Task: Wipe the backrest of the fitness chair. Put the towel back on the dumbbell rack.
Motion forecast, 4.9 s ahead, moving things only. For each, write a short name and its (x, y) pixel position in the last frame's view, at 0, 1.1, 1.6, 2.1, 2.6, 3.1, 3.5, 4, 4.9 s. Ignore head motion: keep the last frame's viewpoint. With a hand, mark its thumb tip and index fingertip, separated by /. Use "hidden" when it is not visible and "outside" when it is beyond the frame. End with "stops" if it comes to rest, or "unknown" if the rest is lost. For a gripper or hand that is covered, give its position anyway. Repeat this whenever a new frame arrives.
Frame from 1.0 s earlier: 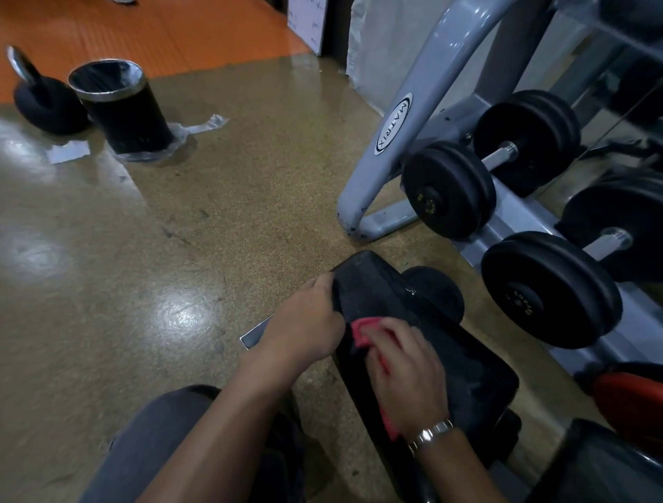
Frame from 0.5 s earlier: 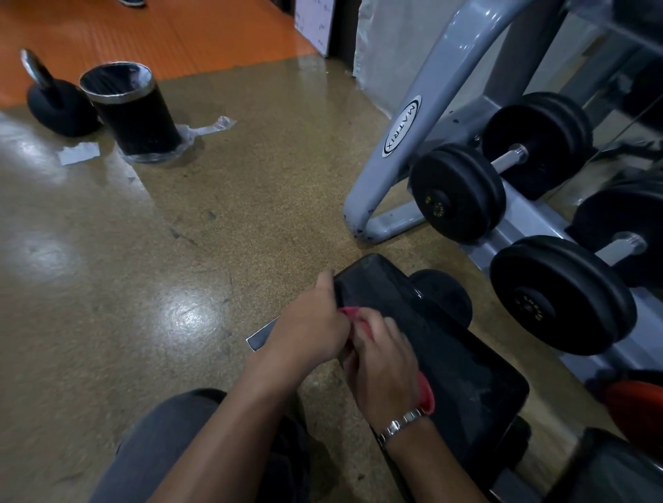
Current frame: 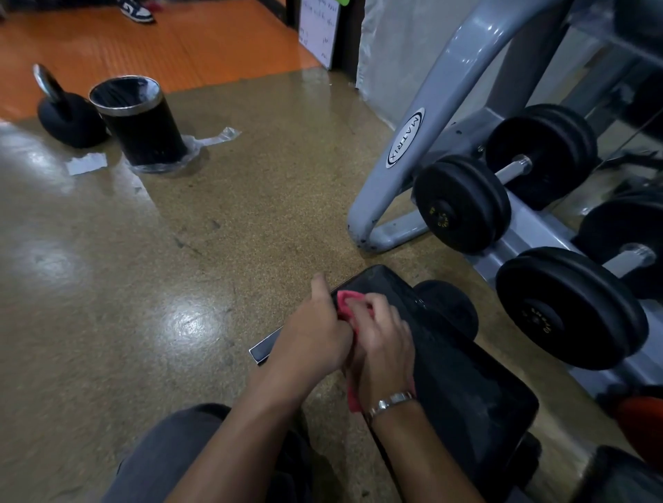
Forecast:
pink towel: (351, 342) (377, 348) (372, 328) (381, 343) (488, 405) outside outside hidden hidden
left hand: (336, 315)/(322, 269) (338, 329)/(334, 275) (338, 324)/(335, 273) (341, 312)/(323, 255) (420, 326)/(457, 312) outside outside unknown
right hand: (346, 327)/(347, 304) (382, 322)/(378, 300) (371, 295)/(359, 281) (348, 355)/(339, 332) (498, 372)/(521, 346) outside outside unknown

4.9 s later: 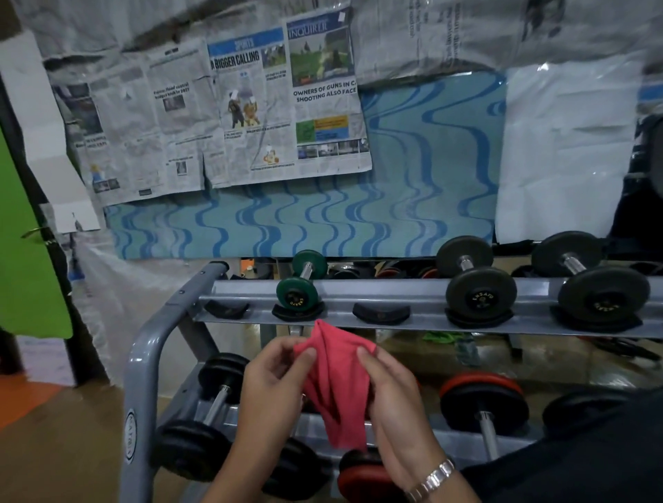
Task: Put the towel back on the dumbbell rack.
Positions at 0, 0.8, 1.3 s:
pink towel: (339, 379) (235, 467) (185, 473)
left hand: (315, 351)/(320, 349) (215, 407)/(223, 402) (166, 463)/(179, 460)
right hand: (357, 350)/(342, 341) (239, 415)/(238, 408) (207, 422)/(187, 450)

